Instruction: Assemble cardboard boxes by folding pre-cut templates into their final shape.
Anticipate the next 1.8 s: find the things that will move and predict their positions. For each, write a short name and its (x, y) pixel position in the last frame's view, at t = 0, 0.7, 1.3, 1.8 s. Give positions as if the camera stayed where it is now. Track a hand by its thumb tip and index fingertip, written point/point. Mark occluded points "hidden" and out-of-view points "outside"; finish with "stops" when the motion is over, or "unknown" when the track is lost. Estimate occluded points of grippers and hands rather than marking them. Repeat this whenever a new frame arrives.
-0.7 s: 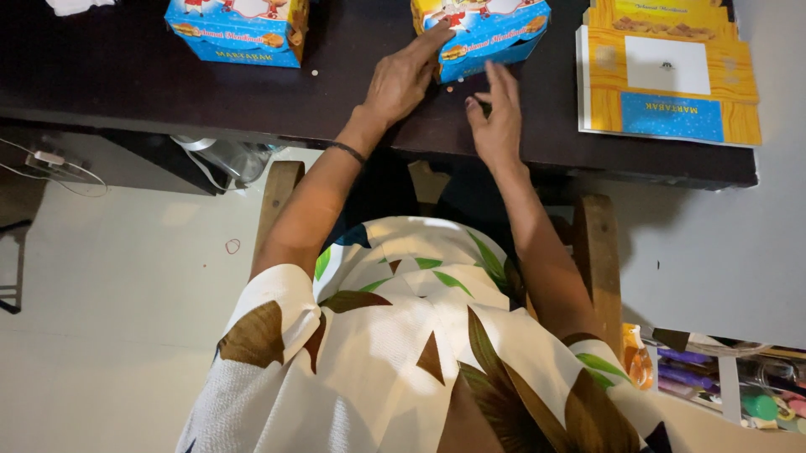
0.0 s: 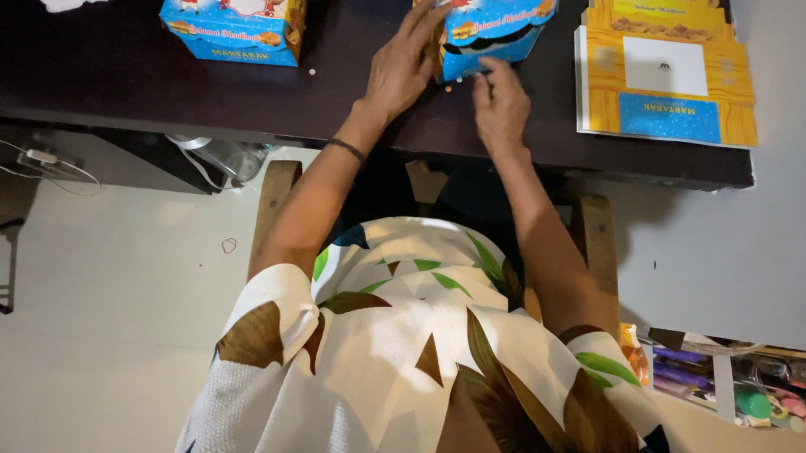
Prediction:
left hand: (421, 53)/(449, 7) (454, 27)/(470, 14) (476, 31)/(500, 15) (472, 37)/(491, 23)
right hand: (480, 76)/(481, 60) (452, 86)/(455, 58) (471, 65)/(473, 57) (478, 52)/(485, 53)

